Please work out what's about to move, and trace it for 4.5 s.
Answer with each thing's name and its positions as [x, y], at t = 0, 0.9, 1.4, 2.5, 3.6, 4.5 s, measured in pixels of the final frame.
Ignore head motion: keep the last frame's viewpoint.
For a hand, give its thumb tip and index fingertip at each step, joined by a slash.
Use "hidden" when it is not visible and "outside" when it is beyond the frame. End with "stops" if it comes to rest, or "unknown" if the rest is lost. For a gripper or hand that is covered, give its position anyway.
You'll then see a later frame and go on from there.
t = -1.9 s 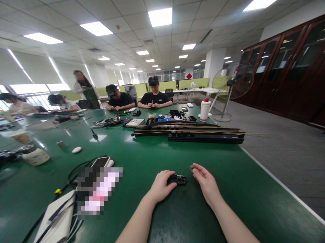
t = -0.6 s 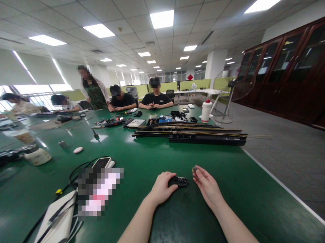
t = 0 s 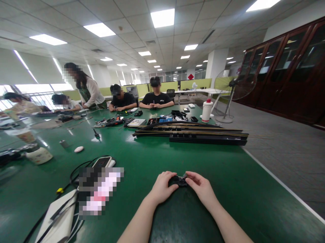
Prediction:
right hand: [186, 179]/[185, 173] [185, 187]/[181, 177] [186, 185]/[182, 177] [184, 187]/[181, 181] [186, 183]/[184, 177] [190, 176]/[190, 171]

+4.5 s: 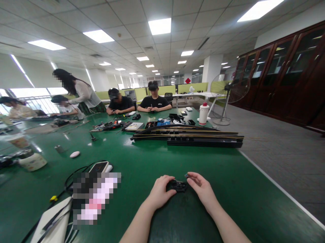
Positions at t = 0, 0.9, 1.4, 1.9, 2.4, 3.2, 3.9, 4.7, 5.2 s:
small gray scroll wheel: [186, 175] [192, 172] [193, 171] [192, 172] [190, 174] [180, 181] stops
right hand: [187, 179]/[187, 174] [195, 173]/[194, 170] [196, 173]/[195, 169] [194, 173]/[194, 170] [192, 175]/[191, 172] [183, 186]/[181, 181] [182, 192]/[178, 185] [183, 191]/[179, 181] [183, 190]/[179, 181]

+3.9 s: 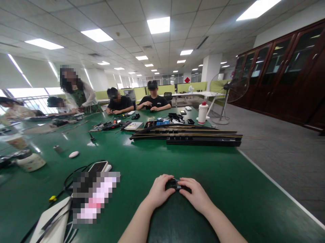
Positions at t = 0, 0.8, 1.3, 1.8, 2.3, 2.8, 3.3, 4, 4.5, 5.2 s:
small gray scroll wheel: [178, 181] [178, 181] [177, 181] hidden hidden hidden hidden [184, 175] [190, 171] [192, 170]
right hand: [181, 190]/[177, 184] [182, 189]/[178, 180] [181, 188]/[178, 180] [181, 188]/[178, 180] [181, 189]/[178, 181] [181, 191]/[177, 185] [181, 189]/[178, 184] [185, 178]/[185, 173] [191, 173]/[192, 168] [194, 172]/[195, 168]

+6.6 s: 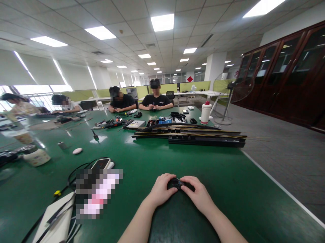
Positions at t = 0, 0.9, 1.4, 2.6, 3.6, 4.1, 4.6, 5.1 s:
small gray scroll wheel: hidden [180, 181] [180, 181] hidden [182, 180] [190, 173] [195, 169] [197, 168]
right hand: [183, 186]/[180, 181] [185, 191]/[180, 179] [185, 191]/[180, 180] [183, 192]/[179, 184] [185, 183]/[184, 178] [190, 176]/[191, 172] [196, 172]/[197, 168] [200, 170]/[199, 168]

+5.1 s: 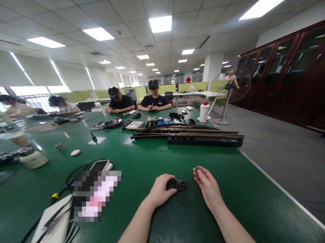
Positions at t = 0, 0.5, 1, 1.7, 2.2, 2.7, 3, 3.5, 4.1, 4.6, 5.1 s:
small gray scroll wheel: [196, 168] [197, 168] [194, 170] hidden hidden [179, 181] stops
right hand: [198, 170]/[198, 168] [199, 170]/[198, 168] [196, 171]/[195, 168] [182, 185]/[180, 180] [181, 190]/[178, 186] [184, 190]/[180, 179] stops

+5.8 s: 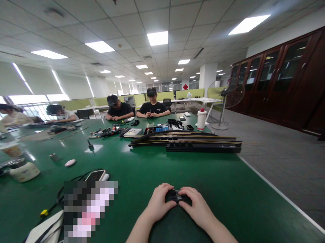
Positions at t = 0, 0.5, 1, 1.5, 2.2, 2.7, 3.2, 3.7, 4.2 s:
small gray scroll wheel: hidden hidden [180, 190] [189, 180] [195, 177] [196, 177] [195, 176] [190, 179] [180, 190]
right hand: [182, 203]/[178, 196] [181, 202]/[178, 198] [183, 194]/[181, 189] [190, 184]/[190, 177] [196, 180]/[197, 175] [197, 180]/[197, 175] [197, 179]/[197, 175] [192, 182]/[191, 178] [182, 193]/[180, 187]

